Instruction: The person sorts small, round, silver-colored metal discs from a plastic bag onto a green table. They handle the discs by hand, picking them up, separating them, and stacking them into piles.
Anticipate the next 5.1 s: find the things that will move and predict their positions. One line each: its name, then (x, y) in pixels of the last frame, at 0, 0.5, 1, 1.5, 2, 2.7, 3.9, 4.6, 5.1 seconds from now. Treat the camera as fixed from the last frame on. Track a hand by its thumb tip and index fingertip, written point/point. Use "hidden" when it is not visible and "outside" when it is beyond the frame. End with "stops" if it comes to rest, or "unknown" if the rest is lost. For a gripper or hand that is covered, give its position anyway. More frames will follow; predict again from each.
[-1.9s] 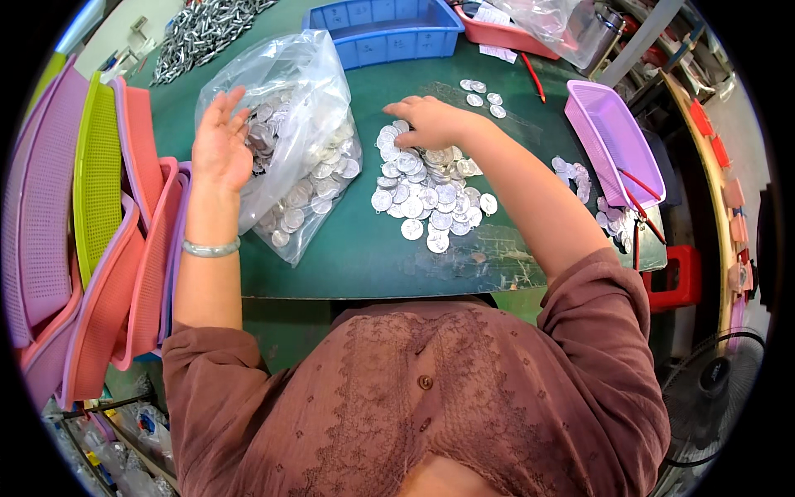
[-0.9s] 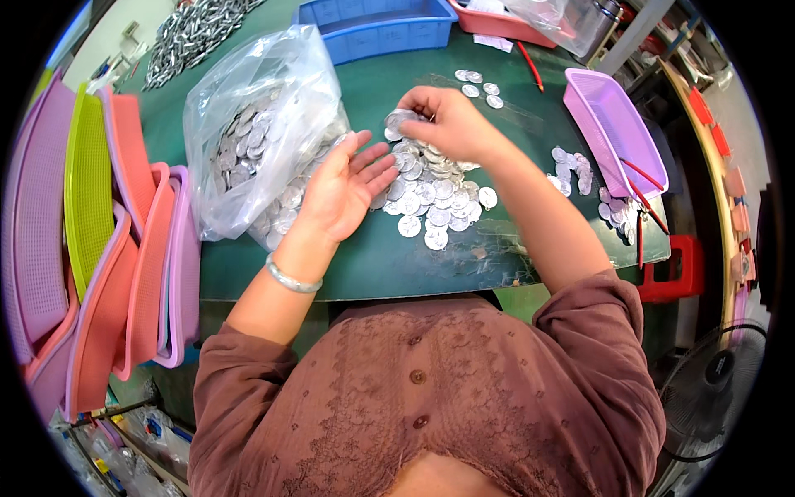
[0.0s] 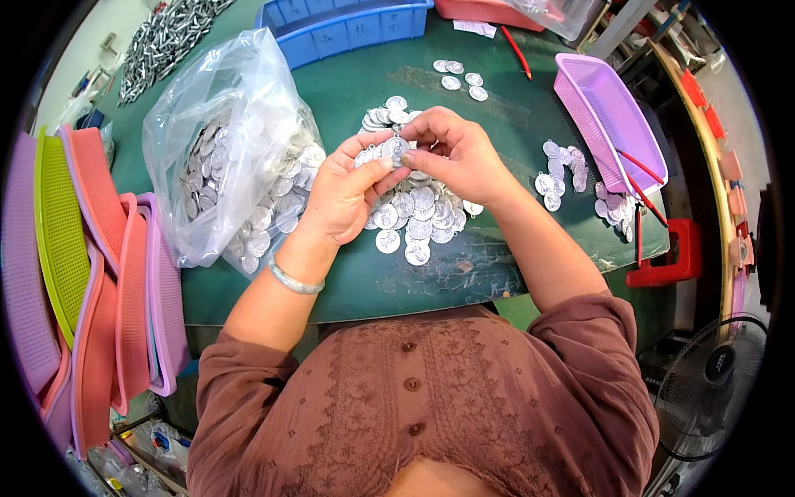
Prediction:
small bunch of silver discs: (370, 158) (368, 159) (368, 158) (376, 156) (365, 163) (374, 183) (372, 180) (374, 185) (374, 187)
round silver disc: (395, 150) (396, 149) (396, 148) (477, 101) stops
left hand: (384, 157)/(391, 136) (383, 157)/(384, 142) (385, 157)/(386, 137) (381, 156)/(384, 146) (380, 154)/(384, 142) (380, 155)/(394, 155) (379, 155)/(391, 141) (379, 155)/(392, 158) (384, 159)/(394, 157)
right hand: (409, 156)/(406, 136) (409, 154)/(404, 124) (412, 154)/(408, 129) (486, 99)/(486, 89) (406, 160)/(399, 152) (413, 145)/(403, 138) (410, 155)/(408, 146) (418, 140)/(412, 137) (417, 139)/(411, 135)

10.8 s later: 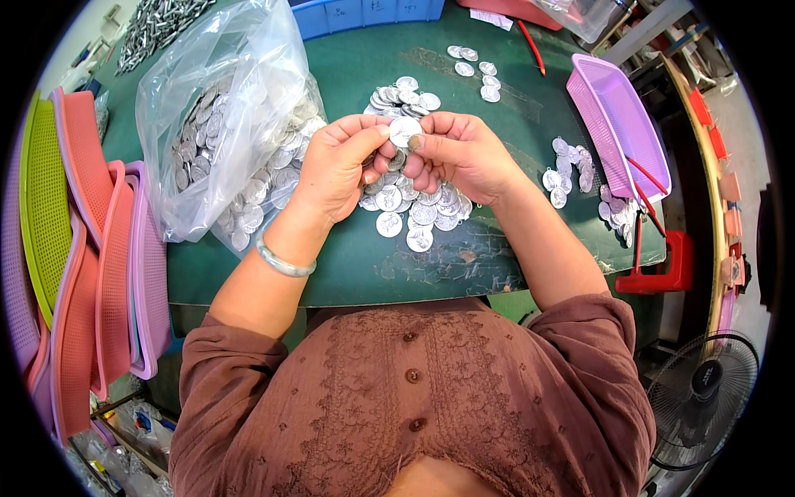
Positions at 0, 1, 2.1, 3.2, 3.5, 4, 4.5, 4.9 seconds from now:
round silver disc: (405, 132) (399, 149) stops

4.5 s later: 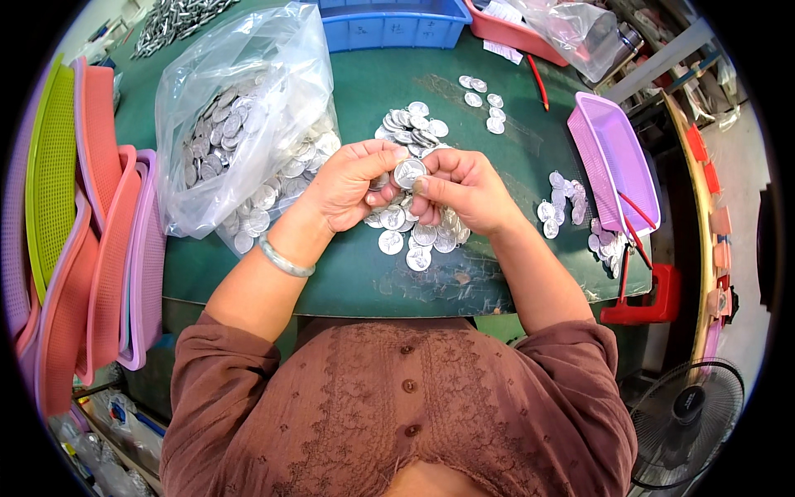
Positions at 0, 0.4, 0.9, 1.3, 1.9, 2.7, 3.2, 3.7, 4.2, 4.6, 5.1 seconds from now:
small bunch of silver discs: (379, 181) (379, 181) (379, 181) (390, 168) (395, 167) (393, 165) (391, 164) (405, 162) (391, 161) stops
round silver disc: (410, 174) (410, 173) (411, 173) (452, 144) (417, 173) (420, 166) (422, 168) (497, 103) stops
left hand: (398, 147)/(402, 158) (400, 147)/(403, 158) (397, 148)/(401, 159) (386, 144)/(417, 139) (410, 168)/(416, 151) (406, 163)/(414, 150) (407, 163)/(414, 152) (401, 156)/(420, 142) (400, 156)/(409, 147) (405, 160)/(415, 149) (405, 162)/(419, 148)
right hand: (420, 182)/(417, 186) (420, 181)/(418, 186) (420, 179)/(418, 183) (466, 131)/(458, 134) (431, 169)/(429, 160) (436, 164)/(436, 157) (433, 165)/(434, 160) (501, 99)/(501, 99) (428, 163)/(424, 158) (428, 166)/(425, 160) (437, 170)/(439, 166)

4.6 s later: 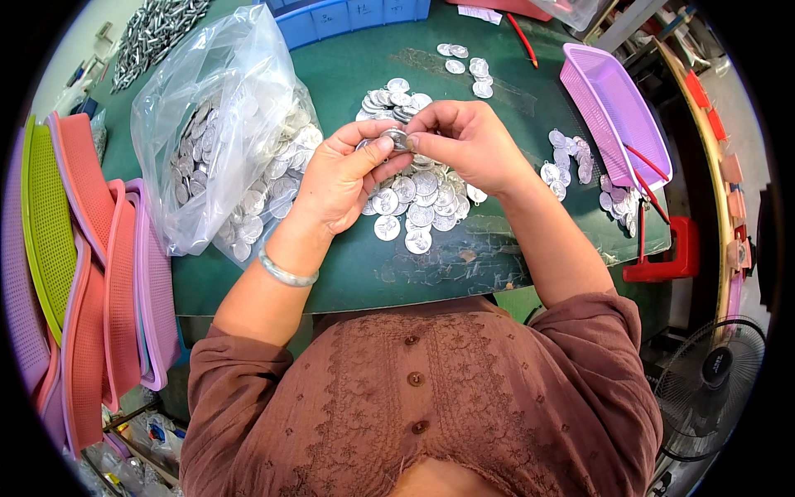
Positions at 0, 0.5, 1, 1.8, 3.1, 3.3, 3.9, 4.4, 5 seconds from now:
small bunch of silver discs: (366, 147) (369, 147) (378, 155) (369, 140) (400, 128) (436, 113) (466, 54) (485, 59) (485, 59)
round silver disc: (395, 139) (396, 137) (399, 131) (422, 129) (511, 148) (546, 183) (564, 202) stops
round silver disc: hidden (447, 144) (445, 140) hidden hidden hidden hidden hidden (589, 228)
left hand: (386, 141)/(395, 127) (387, 142)/(399, 125) (382, 136)/(399, 120) (373, 140)/(380, 99) (392, 127)/(391, 120) (421, 110)/(421, 105) (469, 68)/(461, 59) (560, 197)/(559, 195) (554, 193)/(555, 191)
right hand: (411, 142)/(408, 137) (420, 145)/(422, 141) (418, 138)/(420, 135) (437, 122)/(431, 117) (522, 151)/(519, 130) (557, 186)/(556, 165) (574, 209)/(575, 191) (579, 210)/(580, 191) (571, 218)/(586, 191)

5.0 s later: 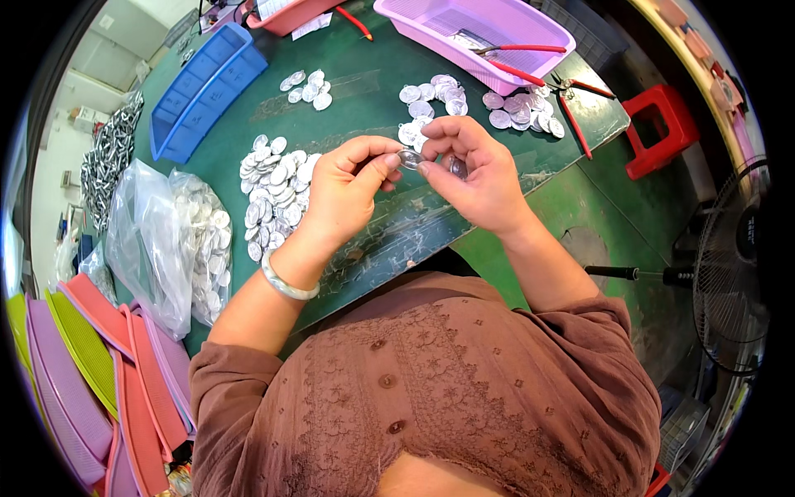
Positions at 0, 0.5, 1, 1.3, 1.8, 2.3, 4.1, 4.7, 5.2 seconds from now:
round silver disc: (411, 159) (399, 161) (391, 176) (384, 174) (392, 167) (390, 162) hidden hidden (302, 269)
round silver disc: (457, 166) (436, 167) (424, 175) (419, 170) (431, 163) (432, 166) (431, 168) (371, 190) (314, 217)
left hand: (395, 158)/(401, 153) (388, 161)/(395, 156) (416, 179)/(414, 169) (408, 175)/(406, 165) (409, 176)/(405, 141) (399, 164)/(400, 144) (417, 170)/(423, 161) (362, 199)/(364, 185) (296, 218)/(309, 208)
right hand: (427, 170)/(427, 134) (440, 182)/(436, 108) (433, 187)/(434, 108) (430, 183)/(426, 169) (445, 162)/(439, 166) (447, 163)/(440, 166) (445, 169)/(438, 170) (388, 199)/(385, 194) (328, 211)/(325, 218)

